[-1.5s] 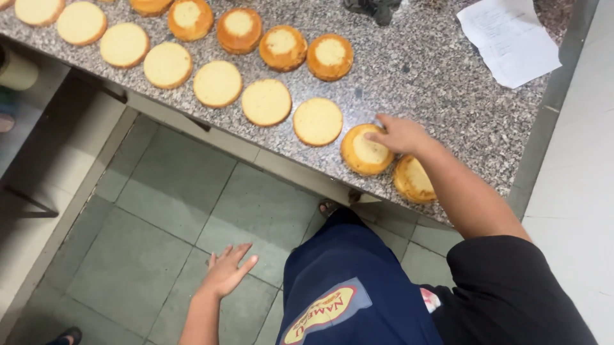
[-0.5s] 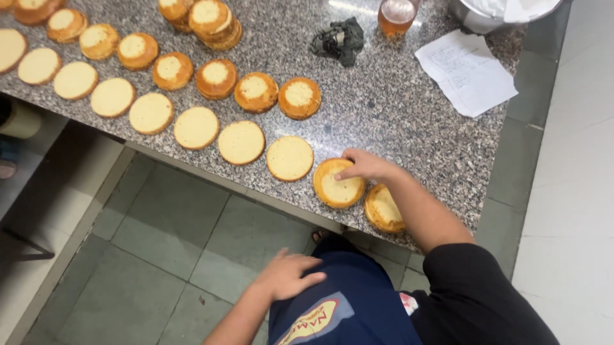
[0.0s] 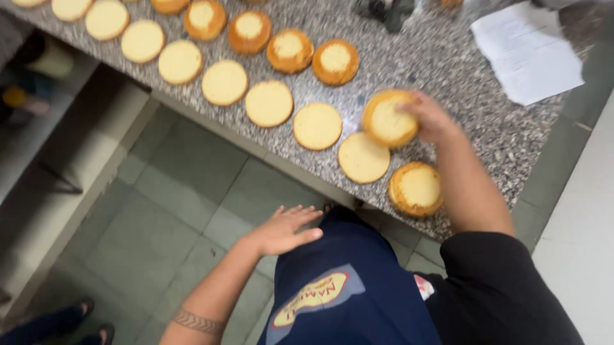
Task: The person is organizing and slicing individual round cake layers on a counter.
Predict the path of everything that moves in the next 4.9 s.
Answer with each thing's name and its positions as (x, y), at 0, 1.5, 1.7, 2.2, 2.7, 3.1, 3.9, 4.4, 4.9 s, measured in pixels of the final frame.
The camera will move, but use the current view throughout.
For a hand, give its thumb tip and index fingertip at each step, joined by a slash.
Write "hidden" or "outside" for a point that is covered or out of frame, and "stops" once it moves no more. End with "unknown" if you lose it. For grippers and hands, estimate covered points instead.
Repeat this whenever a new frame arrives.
domed golden cake top: (390, 118) (375, 81) stops
domed golden cake top: (416, 189) (416, 189) (408, 181) (417, 185) (430, 121) stops
left hand: (322, 236)/(324, 213) (240, 272)/(238, 277) (243, 255)/(240, 254) (251, 238)/(247, 235) (236, 242)/(229, 240) (236, 241)/(229, 238) (257, 217)/(249, 204) (294, 255)/(301, 218) (266, 230)/(263, 204)
right hand: (394, 108)/(388, 98) (409, 164)/(420, 146) (404, 172)/(417, 150) (422, 178)/(424, 166) (449, 107)/(445, 104) (458, 106)/(476, 97) (564, 188)/(551, 196) (541, 184)/(543, 193) (466, 168)/(482, 160)

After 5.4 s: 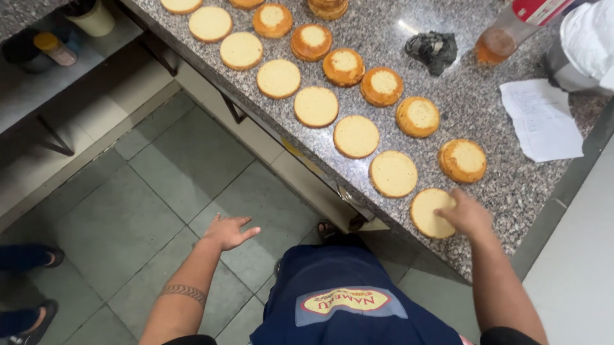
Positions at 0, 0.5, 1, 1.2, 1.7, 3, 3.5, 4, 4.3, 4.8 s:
flat round cake layer: (434, 213) (473, 183) (412, 179) (410, 177) (414, 193) (440, 206) (439, 220) stops
flat round cake layer: (393, 173) (393, 173) (393, 173) (393, 173) (368, 175) (393, 148) (393, 148) (398, 162) (397, 185) (397, 185)
flat round cake layer: (356, 136) (356, 136) (356, 136) (356, 136) (356, 136) (356, 136) (356, 136) (356, 136) (355, 138) (351, 124)
left hand: (258, 231)/(249, 217) (244, 242)/(234, 238) (230, 221)/(223, 220) (231, 217)/(225, 217) (261, 198)/(256, 199) (226, 216)/(222, 228) (260, 183)/(256, 190) (239, 212)/(236, 225) (256, 187)/(253, 194) (275, 174)/(294, 142)
right hand: (436, 210)/(451, 191) (480, 197)/(488, 183) (412, 200)/(411, 188) (409, 200)/(411, 183) (370, 175)/(391, 154) (407, 210)/(434, 189) (372, 187)/(399, 166) (366, 161)/(385, 143) (357, 145)/(375, 125) (362, 153)/(363, 145)

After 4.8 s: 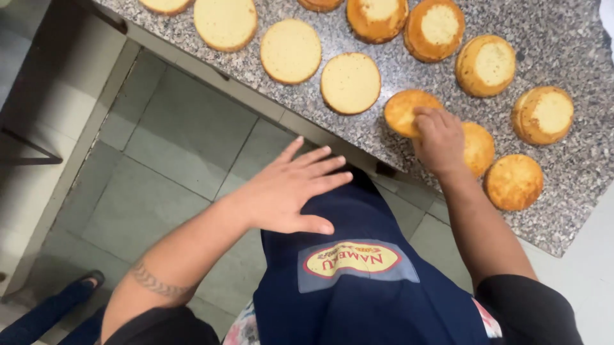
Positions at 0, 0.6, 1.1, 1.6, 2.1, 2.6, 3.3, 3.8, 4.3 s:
flat round cake layer: (413, 113) (408, 120) (404, 127) (377, 141) stops
flat round cake layer: (350, 83) (350, 83) (350, 83) (331, 91) (336, 84) (330, 88) (336, 93) (322, 106) (326, 111)
left hand: (325, 218)/(337, 159) (272, 178)/(278, 153) (245, 166)/(244, 155) (299, 257)/(331, 187) (272, 215)/(288, 159) (309, 239)/(335, 168) (267, 167)/(263, 142) (266, 186)/(263, 157) (224, 236)/(221, 226)
right hand: (416, 128)/(418, 120) (388, 145)/(401, 129) (387, 154)/(399, 135) (337, 93)/(356, 53) (342, 96)/(344, 80) (325, 120)/(320, 103) (313, 131)/(315, 107) (317, 116)/(319, 95) (298, 101)/(298, 75)

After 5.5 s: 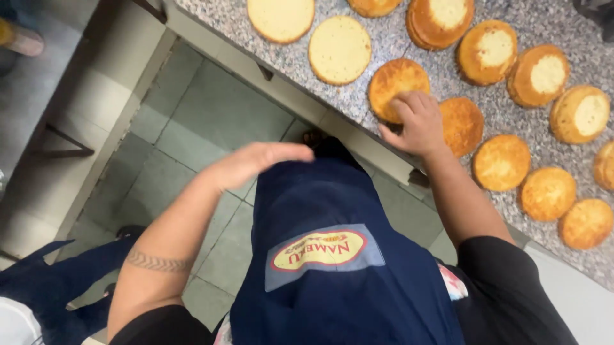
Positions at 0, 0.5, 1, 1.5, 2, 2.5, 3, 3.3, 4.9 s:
flat round cake layer: (398, 89) (344, 78) stops
flat round cake layer: (340, 50) (340, 50) (330, 54) (342, 20) (506, 118) stops
flat round cake layer: (280, 11) (280, 11) (280, 11) (280, 11) (280, 11) (385, 85) (436, 54) (405, 57) (401, 4)
left hand: (272, 158)/(305, 161) (201, 195)/(195, 197) (212, 187)/(210, 186) (232, 226)/(235, 231) (235, 181)/(236, 183) (254, 162)/(251, 164) (247, 161)/(245, 162) (243, 155)/(241, 160) (226, 162)/(228, 164)
right hand: (387, 120)/(397, 103) (383, 40)/(391, 27) (315, 53)/(326, 17) (333, 47)/(333, 34) (418, 27)/(421, 18) (383, 77)/(404, 44) (431, 67)/(443, 54) (389, 90)/(400, 75) unknown

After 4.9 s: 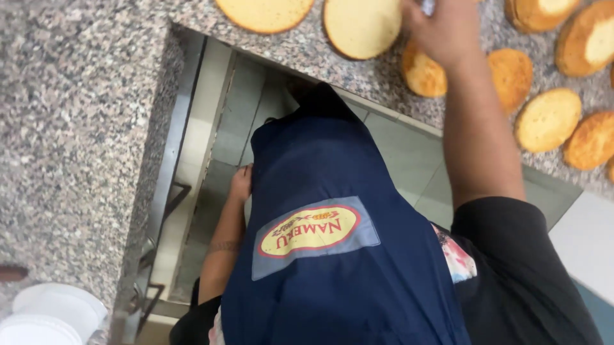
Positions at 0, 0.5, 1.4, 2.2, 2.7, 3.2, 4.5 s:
flat round cake layer: (506, 79) (506, 79) (506, 79) (493, 84) (510, 97) (510, 97) hidden
flat round cake layer: (425, 67) (425, 67) (452, 57) (440, 69) stops
flat round cake layer: hidden (414, 29) (372, 43) (341, 46) (371, 63) stops
large flat round cake layer: (264, 10) (264, 10) (264, 10) (264, 10) (264, 10) (281, 51) (288, 78)
left hand: (253, 164)/(254, 164) (251, 163)/(254, 174) (374, 89)/(381, 21) (364, 82)/(357, 27) (265, 104)/(241, 77) (195, 169)/(167, 162) (205, 142)/(183, 130)

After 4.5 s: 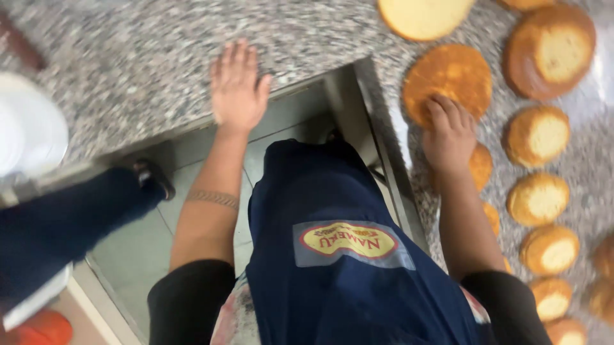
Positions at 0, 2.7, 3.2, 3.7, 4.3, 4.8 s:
large flat round cake layer: (446, 84) (420, 93) stops
large flat round cake layer: (425, 11) outside hidden hidden hidden outside
left hand: (268, 75)/(251, 46) (237, 196)/(237, 201) (248, 217)/(249, 219) (255, 226)/(256, 225) (253, 217)/(252, 219) (257, 195)/(256, 200)
right hand: (435, 123)/(428, 102) (393, 19)/(398, 8) unknown

